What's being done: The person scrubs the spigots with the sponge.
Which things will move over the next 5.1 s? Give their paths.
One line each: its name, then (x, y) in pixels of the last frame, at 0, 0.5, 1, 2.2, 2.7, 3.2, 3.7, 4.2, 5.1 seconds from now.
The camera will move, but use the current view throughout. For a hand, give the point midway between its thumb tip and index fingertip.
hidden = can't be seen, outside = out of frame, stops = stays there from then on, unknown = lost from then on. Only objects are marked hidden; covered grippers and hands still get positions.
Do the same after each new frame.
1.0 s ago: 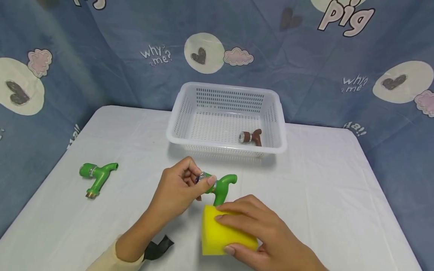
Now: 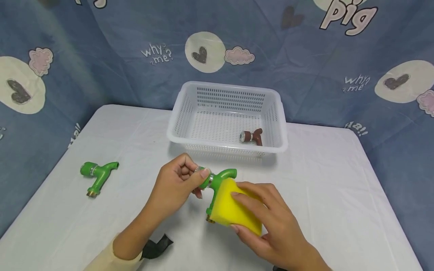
yellow sponge: (237, 207) (243, 202) (237, 220) (227, 226) (251, 192) (233, 210) (242, 202) (231, 227) (241, 200)
left hand: (198, 173) (197, 173) (190, 169) (202, 182) (201, 180) (198, 174) stops
right hand: (225, 212) (234, 204) (226, 219) (214, 231) (240, 197) (221, 215) (232, 209) (220, 228) (233, 192)

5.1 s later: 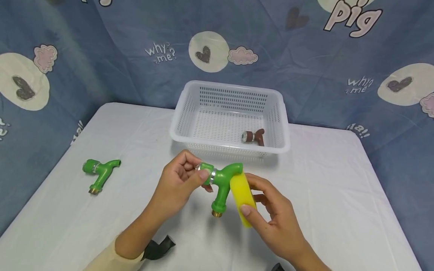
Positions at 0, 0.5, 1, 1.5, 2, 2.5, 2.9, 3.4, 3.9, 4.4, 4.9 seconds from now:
yellow sponge: (243, 199) (242, 218) (259, 188) (272, 178) (258, 191) (265, 180) (267, 179) (260, 183) (272, 183) (253, 197) (257, 193)
green spigot: (222, 180) (217, 175) (226, 189) (233, 191) (232, 196) (240, 197) (242, 202) (238, 197) (229, 182) (224, 172) (226, 174)
left hand: (200, 170) (195, 166) (218, 189) (220, 190) (222, 196) (221, 197) (224, 202) (216, 192) (207, 176) (200, 167) (200, 171)
right hand: (235, 192) (231, 211) (247, 192) (258, 177) (246, 192) (253, 181) (252, 182) (251, 182) (266, 181) (241, 200) (246, 197)

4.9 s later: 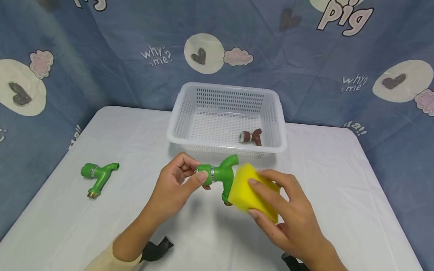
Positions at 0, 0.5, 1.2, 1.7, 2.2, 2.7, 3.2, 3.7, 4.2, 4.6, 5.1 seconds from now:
yellow sponge: (254, 193) (247, 196) (239, 211) (229, 212) (250, 190) (244, 194) (243, 197) (247, 193) (263, 181) (272, 178) (273, 177)
green spigot: (223, 175) (210, 162) (207, 158) (207, 157) (205, 156) (206, 157) (206, 157) (209, 159) (217, 154) (229, 117) (235, 128)
left hand: (197, 172) (184, 161) (183, 158) (182, 158) (181, 158) (181, 158) (180, 158) (184, 159) (191, 150) (203, 113) (218, 123)
right hand: (242, 197) (236, 198) (229, 218) (218, 215) (239, 193) (234, 196) (236, 193) (236, 188) (254, 178) (262, 175) (264, 175)

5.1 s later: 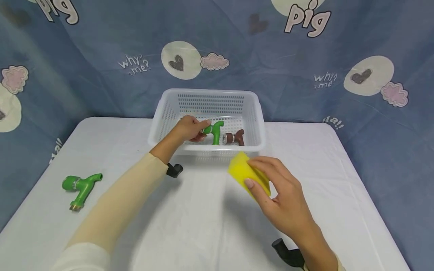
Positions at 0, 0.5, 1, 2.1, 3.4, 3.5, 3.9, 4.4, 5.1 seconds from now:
yellow sponge: (249, 174) (247, 174) (243, 177) (237, 179) (230, 184) (227, 189) (211, 199) (232, 177) (209, 192)
green spigot: (83, 187) (83, 187) (83, 187) (83, 183) (162, 185) (177, 182) (212, 168) (209, 182) (199, 185)
left hand: (200, 127) (198, 130) (198, 134) (79, 180) (159, 175) (175, 176) (206, 178) (210, 175) (204, 174)
right hand: (240, 173) (238, 173) (235, 176) (229, 178) (223, 182) (221, 187) (209, 208) (229, 184) (207, 196)

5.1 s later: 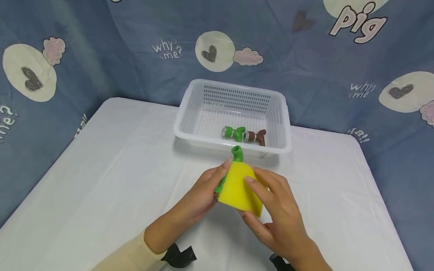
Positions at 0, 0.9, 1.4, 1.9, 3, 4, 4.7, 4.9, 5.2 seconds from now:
yellow sponge: (241, 189) (257, 176) (248, 183) (265, 167) (268, 167) (260, 175) (261, 174) (263, 174) (253, 182)
green spigot: (224, 180) (228, 174) (223, 189) (233, 175) (236, 178) (231, 177) (230, 176) (230, 176) (226, 180)
right hand: (238, 192) (250, 178) (242, 188) (259, 169) (260, 169) (253, 178) (251, 176) (251, 177) (244, 186)

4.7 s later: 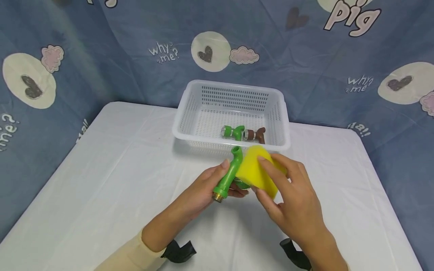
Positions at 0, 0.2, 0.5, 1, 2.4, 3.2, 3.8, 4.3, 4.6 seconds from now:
yellow sponge: (260, 171) (261, 171) (251, 179) (264, 170) (263, 174) (263, 170) (254, 177) (255, 171) (258, 171)
left hand: (232, 167) (231, 166) (230, 168) (229, 164) (228, 168) (229, 167) (229, 166) (226, 163) (225, 161)
right hand: (250, 173) (250, 174) (243, 183) (255, 174) (254, 177) (250, 179) (242, 184) (244, 178) (247, 176)

